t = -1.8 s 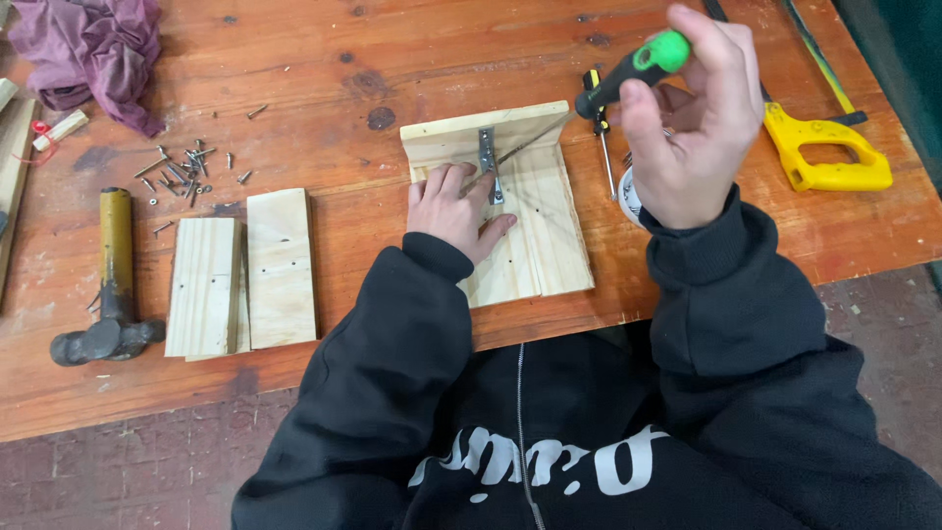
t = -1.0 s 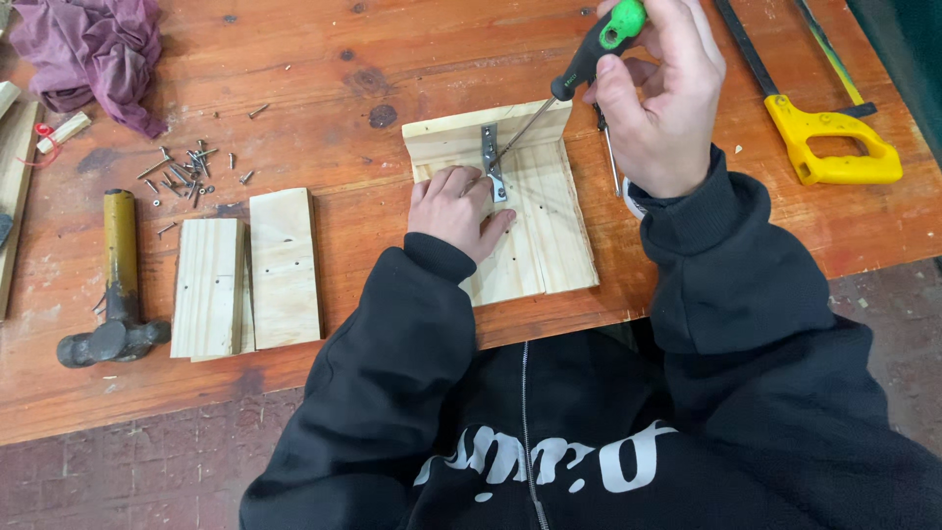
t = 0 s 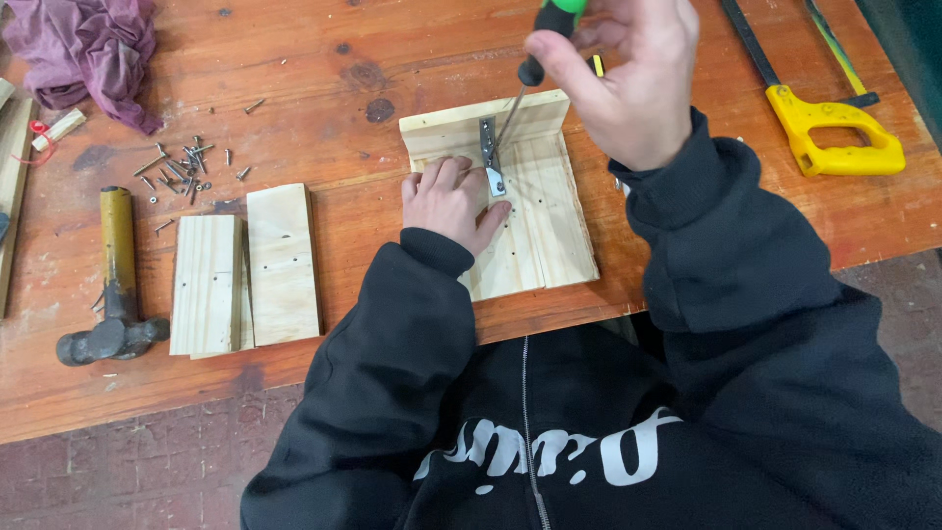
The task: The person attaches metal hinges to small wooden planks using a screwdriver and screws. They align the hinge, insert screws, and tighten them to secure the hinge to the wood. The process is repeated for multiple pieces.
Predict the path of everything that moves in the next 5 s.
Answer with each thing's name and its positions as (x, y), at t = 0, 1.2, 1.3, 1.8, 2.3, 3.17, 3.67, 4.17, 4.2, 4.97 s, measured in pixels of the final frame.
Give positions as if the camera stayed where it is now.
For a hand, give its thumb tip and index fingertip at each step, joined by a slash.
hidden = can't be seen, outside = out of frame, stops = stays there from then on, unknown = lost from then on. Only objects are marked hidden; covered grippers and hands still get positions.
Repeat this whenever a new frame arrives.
green and black screwdriver: (534, 68) (513, 61) (515, 58) (505, 64) (504, 52) (513, 41) (489, 61) (504, 42) (505, 41) (671, 131)
right hand: (535, 30)/outside (510, 59)/outside (502, 54)/outside (507, 56)/outside (491, 63)/(516, 3) (512, 45)/outside (479, 67)/(494, 37) unknown

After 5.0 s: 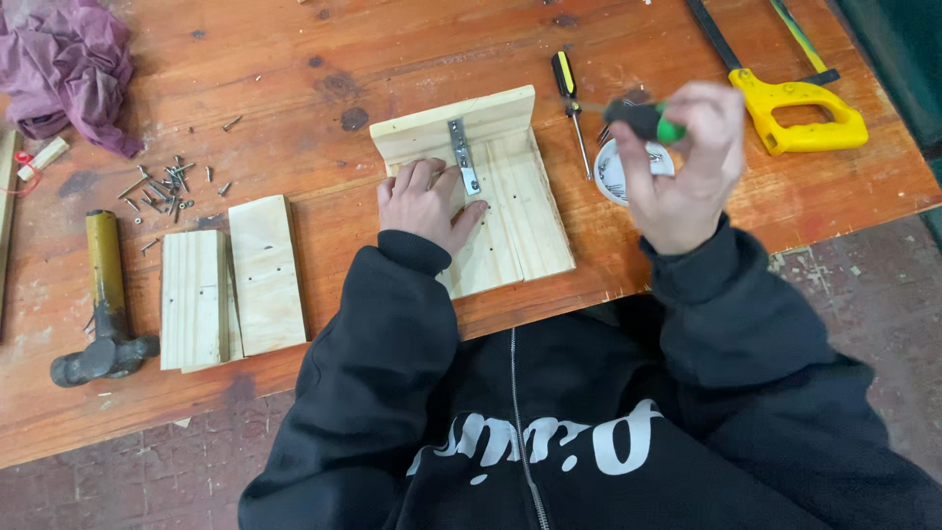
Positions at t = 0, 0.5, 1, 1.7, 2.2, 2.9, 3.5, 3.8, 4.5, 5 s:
green and black screwdriver: (626, 115) (586, 184) (579, 180) stops
L-shaped wooden assembly with bracket: (477, 191) (476, 192) (476, 192) (447, 126) (447, 105) (447, 95) stops
small wooden plank with holes: (266, 275) (266, 275) (266, 275) (266, 275) (266, 275) (266, 275) (272, 269) (293, 262) (473, 258) (489, 249)
left hand: (481, 203)/(457, 175) (480, 209)/(458, 176) (468, 282)/(441, 241) (451, 227)/(429, 187) (444, 206)/(421, 160) (303, 334)/(269, 310) (299, 341)/(257, 318) (314, 339)/(287, 323) (504, 333)/(493, 297) (527, 320)/(516, 278)
right hand: (614, 122)/(662, 112) (590, 213)/(613, 200) (563, 263)/(577, 232) (531, 206)/(531, 174) (527, 202)/(528, 165) (375, 265)/(354, 230) (265, 223)/(264, 184) (293, 179)/(287, 169) (475, 185)/(470, 173) (501, 195)/(490, 175)

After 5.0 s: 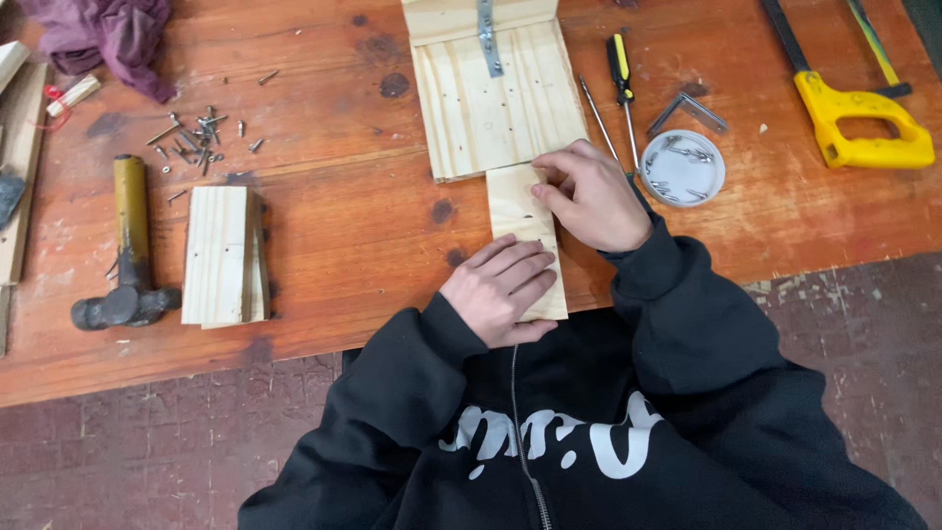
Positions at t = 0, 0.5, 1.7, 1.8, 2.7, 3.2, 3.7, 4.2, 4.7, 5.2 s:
small wooden plank with holes: (525, 243) (537, 224) (544, 237) (546, 238) (529, 237) stops
metal L bracket: (684, 102) (684, 102) (714, 100) (710, 88) (541, 233) stops
left hand: (559, 321)/(552, 276) (576, 303)/(568, 256) (569, 190)/(569, 182) (561, 186)/(562, 175) (510, 247)/(506, 233) (505, 246)/(504, 231) (505, 243)/(501, 234) (506, 244)/(499, 234) (518, 238)/(508, 228) (518, 235)/(511, 229)
right hand: (543, 187)/(535, 165) (649, 169)/(648, 153) (756, 104)/(757, 101) (758, 94)/(755, 94) (563, 213)/(563, 186) (558, 237)/(553, 197) (558, 235)/(553, 197) (556, 237)/(553, 197) (672, 191)/(676, 162) (664, 193)/(661, 191)

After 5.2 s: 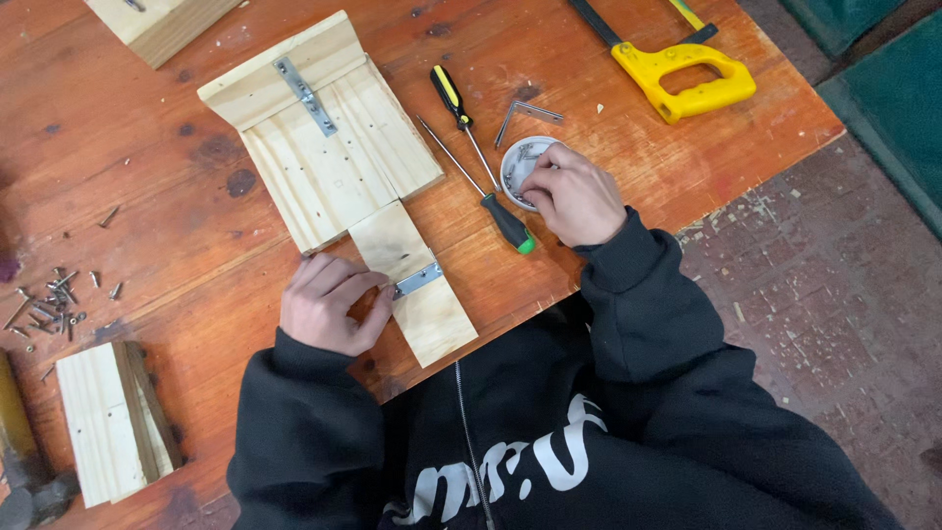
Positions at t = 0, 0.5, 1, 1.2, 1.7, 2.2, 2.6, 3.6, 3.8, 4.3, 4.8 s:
small metal screw: hidden hidden hidden hidden (512, 181) (396, 274) (385, 273) (398, 282) stops
right hand: (528, 193)/(525, 192) (523, 199)/(517, 199) (522, 195)/(526, 193) (520, 200)/(518, 188) (515, 189)/(517, 180) (414, 267)/(411, 261) (404, 264)/(388, 227) (420, 273)/(393, 228) (415, 274)/(393, 228) stops

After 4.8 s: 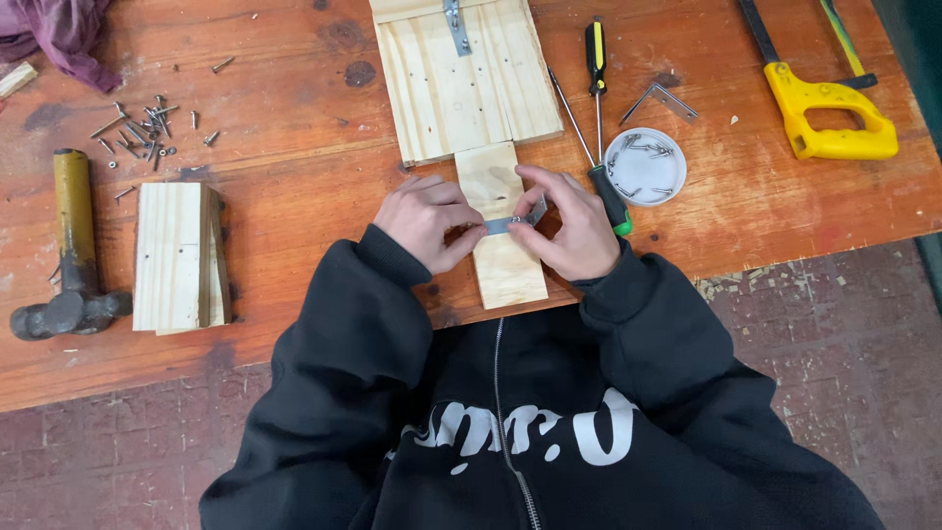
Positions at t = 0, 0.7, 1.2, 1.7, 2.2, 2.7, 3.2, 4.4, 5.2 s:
green and black screwdriver: (596, 172) (600, 173) (687, 148) (626, 173) (609, 169) (602, 167) (588, 168) (570, 152) (698, 90)
metal L bracket: (505, 224) (526, 219) (534, 218) (532, 216) (531, 216) (531, 216) (529, 217) (520, 224) (520, 224)
small metal screw: (515, 219) (545, 228) stops
left hand: (481, 227)/(479, 224) (511, 225)/(506, 216) (521, 219)/(517, 217) (520, 213)/(516, 216) (519, 216)/(513, 217) (520, 217)/(513, 216) (521, 222)/(512, 214) (498, 228)/(499, 226) (495, 216)/(490, 205)
right hand: (515, 222)/(517, 172) (604, 222)/(625, 197) (745, 171)/(760, 138) (716, 156)/(713, 122) (680, 124)/(675, 102) (655, 119)/(655, 98) (615, 131)/(632, 99) (556, 166)/(612, 107) (705, 134)/(786, 132)

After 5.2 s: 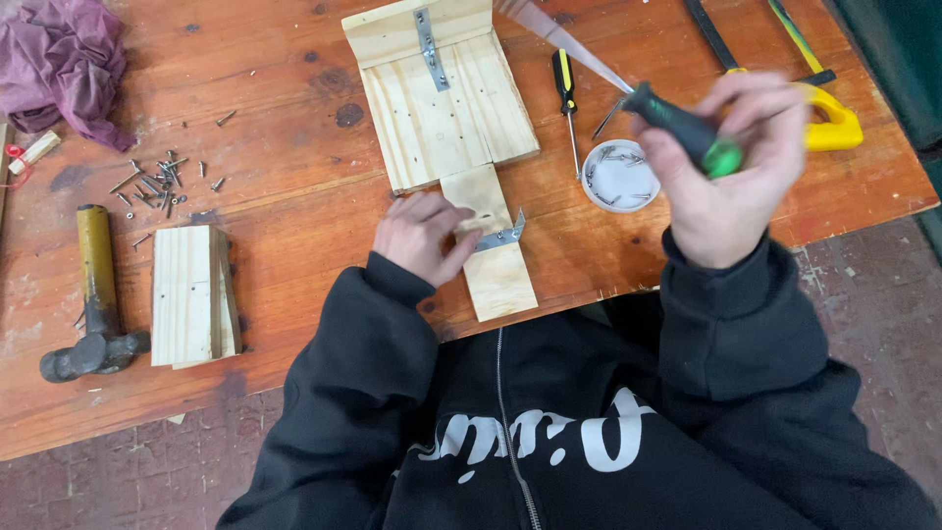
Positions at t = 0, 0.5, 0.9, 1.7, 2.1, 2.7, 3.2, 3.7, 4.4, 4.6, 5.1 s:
green and black screwdriver: (640, 100) (578, 205) (561, 211) (535, 209) (542, 193) (552, 251) (541, 248) (547, 248) (547, 249) (554, 245) (545, 237)
small wooden plank with holes: (489, 243) (488, 244) (490, 241) (454, 211) (415, 182) (406, 187) (408, 177) (408, 171) (406, 169) (402, 169) (398, 167)
metal L bracket: (502, 237) (502, 237) (505, 237) (481, 218) (445, 202) (438, 206) (440, 207) (440, 209) (433, 210) stops
small metal screw: (499, 236) (499, 236) (499, 236) (469, 218) (427, 196) (411, 198) (401, 199) (400, 199) (394, 197) stops
left hand: (477, 232)/(472, 222) (479, 233)/(444, 245) (482, 243)/(454, 245) (463, 221)/(427, 185) (430, 205)/(406, 186) (420, 208)/(392, 192) (418, 210)/(395, 188) (415, 211)/(390, 189) (407, 210)/(389, 182) (405, 208)/(389, 186) (401, 207)/(389, 191)
right hand: (644, 138)/(714, 130) (575, 224)/(559, 205) (558, 231)/(547, 210) (527, 231)/(517, 201) (542, 220)/(532, 190) (557, 267)/(539, 243) (556, 267)/(536, 244) (558, 266)/(542, 244) (555, 251)/(538, 243) (553, 257)/(546, 232) (557, 243)/(542, 234)

